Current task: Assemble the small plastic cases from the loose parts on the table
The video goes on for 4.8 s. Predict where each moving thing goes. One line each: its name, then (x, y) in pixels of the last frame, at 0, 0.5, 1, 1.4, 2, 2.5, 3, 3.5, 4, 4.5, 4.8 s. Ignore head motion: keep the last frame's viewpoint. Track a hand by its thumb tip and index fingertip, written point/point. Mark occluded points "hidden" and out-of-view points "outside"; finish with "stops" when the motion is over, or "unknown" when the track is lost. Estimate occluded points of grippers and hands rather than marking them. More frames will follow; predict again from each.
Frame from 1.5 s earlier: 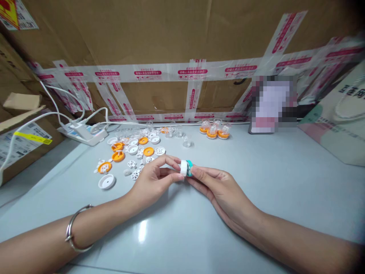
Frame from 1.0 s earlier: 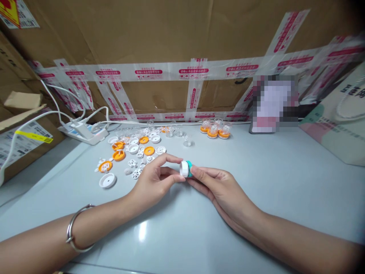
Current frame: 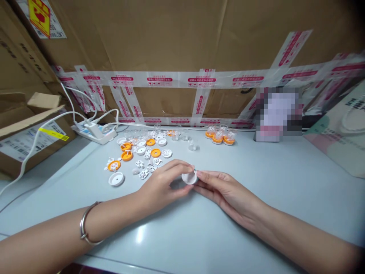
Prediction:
white and teal round case lid: (189, 177) (187, 185) (187, 183) (188, 180) (189, 179) (189, 180) (189, 179) (189, 180) stops
left hand: (190, 185)/(195, 174) (191, 200)/(195, 185) (188, 188)/(197, 177) (185, 182)/(189, 162) (186, 181)/(190, 170) (191, 192)/(194, 176) (191, 185)/(194, 176) (190, 188)/(193, 171) (146, 156)/(150, 156) (150, 162)/(152, 163) (150, 159)/(151, 161)
right hand: (197, 172)/(189, 174) (191, 185)/(192, 170) (191, 183)/(192, 176) (192, 182)/(188, 180) (196, 177)/(189, 171) (201, 184)/(189, 175) (195, 181)/(189, 179) (195, 182)/(188, 178) (208, 162)/(201, 166) (207, 165)/(200, 169) (206, 165)/(199, 170)

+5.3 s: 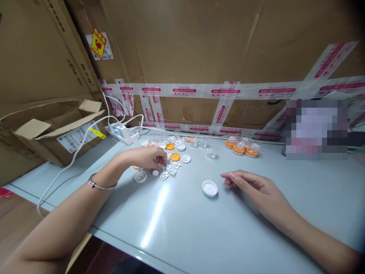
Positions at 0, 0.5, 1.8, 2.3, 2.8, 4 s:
white perforated basket holder: hidden hidden (220, 173) (216, 184) (216, 190) (212, 187)
small white perforated flap: hidden hidden (179, 166) (204, 181) (212, 188) (208, 183)
left hand: (158, 169)/(164, 168) (175, 148)/(179, 152) (177, 169)/(178, 170) (206, 187)/(212, 179) (214, 194)/(220, 186) (215, 187)/(215, 185)
right hand: (230, 174)/(221, 178) (237, 176)/(229, 178) (227, 172)/(225, 174) (222, 181)/(218, 184) (222, 186)/(217, 188) (212, 184)/(212, 186)

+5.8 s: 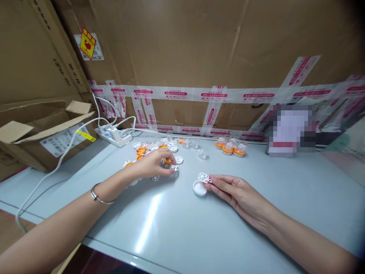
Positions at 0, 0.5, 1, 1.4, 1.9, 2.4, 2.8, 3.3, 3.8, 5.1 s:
white and teal round case lid: (200, 189) (200, 189) (200, 189) (200, 189) (200, 189) (201, 189) (201, 189) (202, 190) (201, 189) (208, 183)
white perforated basket holder: (205, 178) (202, 185) (203, 184) (203, 180) (201, 174) (197, 180) (200, 185) (202, 186) (201, 184) (200, 173)
small white perforated flap: (174, 167) (198, 184) (201, 183) hidden hidden hidden hidden hidden hidden hidden
left hand: (175, 172)/(175, 167) (200, 189)/(200, 183) (204, 189)/(206, 184) (206, 181)/(201, 179) (200, 173)/(199, 171) (198, 180)/(200, 179) (200, 184)/(206, 183) (200, 184)/(205, 188) (201, 192)/(204, 174) (206, 188)/(207, 181)
right hand: (211, 178)/(207, 178) (207, 183)/(203, 184) (205, 185)/(205, 183) (203, 180)/(205, 179) (207, 179)/(206, 171) (201, 194)/(197, 184) (201, 194)/(196, 184) (201, 194)/(197, 186) (202, 197)/(199, 188) (211, 187)/(213, 181)

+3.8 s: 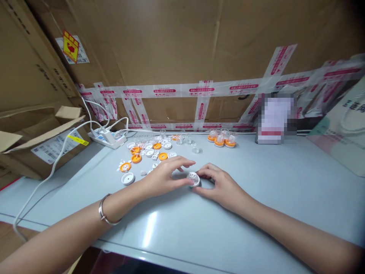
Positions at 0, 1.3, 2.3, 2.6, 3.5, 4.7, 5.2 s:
white and teal round case lid: (193, 180) (196, 173) (194, 175) stops
white perforated basket holder: (193, 177) (190, 165) (186, 170) (186, 171) (186, 171) (186, 172) (190, 169)
left hand: (192, 183)/(195, 166) (196, 178)/(197, 172) (195, 182)/(196, 170) (195, 183)/(196, 170) (194, 185)/(194, 170) (194, 182)/(192, 174) (193, 181)/(196, 174)
right hand: (195, 188)/(192, 180) (200, 177)/(202, 172) (198, 175)/(196, 170) (196, 176)/(190, 175) (194, 176)/(184, 174) (195, 182)/(198, 172) (194, 183)/(196, 173)

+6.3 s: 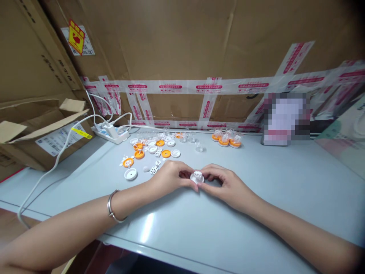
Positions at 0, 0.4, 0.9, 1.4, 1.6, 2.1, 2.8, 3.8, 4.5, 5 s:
white and teal round case lid: (197, 180) (197, 181) (198, 180) (198, 180) (198, 180) (198, 180) (198, 181) (206, 171) (205, 175) (207, 171)
white perforated basket holder: (197, 175) (200, 176) (199, 176) (199, 176) (199, 177) (198, 175) (198, 176) (198, 167) stops
clear plastic cup: hidden hidden hidden hidden (184, 137) (198, 159) (198, 174) (197, 167) (195, 172) (195, 168)
left hand: (202, 189)/(199, 180) (200, 176)/(202, 174) (198, 179)/(201, 176) (182, 138)/(183, 132) (185, 136)/(185, 130) (201, 167)/(202, 155) (201, 182)/(199, 176) (197, 172)/(202, 160) (200, 170)/(191, 178) (200, 172)/(198, 166)
right hand: (199, 184)/(193, 178) (198, 183)/(192, 177) (198, 184)/(192, 176) (201, 186)/(195, 176) (201, 186)/(197, 170) (200, 189)/(198, 176) (197, 187)/(194, 182) (202, 177)/(202, 167) (204, 184)/(197, 167) (202, 179)/(197, 163)

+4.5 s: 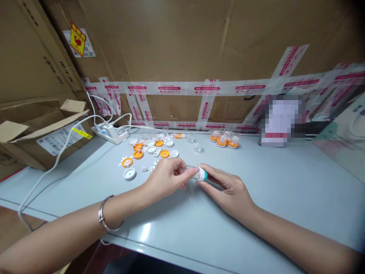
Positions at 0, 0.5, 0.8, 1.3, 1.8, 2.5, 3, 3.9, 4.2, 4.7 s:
white and teal round case lid: (202, 175) (204, 171) (201, 168) (202, 167) (202, 168) (201, 170) (202, 170) (204, 172) (201, 167) (204, 171)
white perforated basket holder: (194, 167) (194, 167) (198, 159) (199, 156) (197, 156) (195, 162) (196, 164) (200, 165) (195, 157) (198, 159)
clear plastic cup: (192, 172) (192, 168) (198, 158) (199, 155) (197, 156) (195, 162) (195, 163) (199, 164) (195, 156) (198, 158)
left hand: (197, 169)/(188, 177) (197, 172)/(195, 166) (203, 178)/(201, 160) (204, 170)/(205, 165) (206, 171)/(207, 166) (207, 178)/(198, 171) (208, 176)/(198, 168) (209, 177)/(209, 171) (205, 169)/(206, 167) (208, 172)/(215, 166)
right hand: (201, 183)/(195, 167) (198, 178)/(194, 163) (203, 171)/(197, 161) (206, 168)/(205, 165) (208, 167)/(201, 165) (203, 174)/(204, 170) (207, 168)/(205, 167) (206, 160)/(200, 164) (207, 165)/(197, 175) (207, 168)/(203, 171)

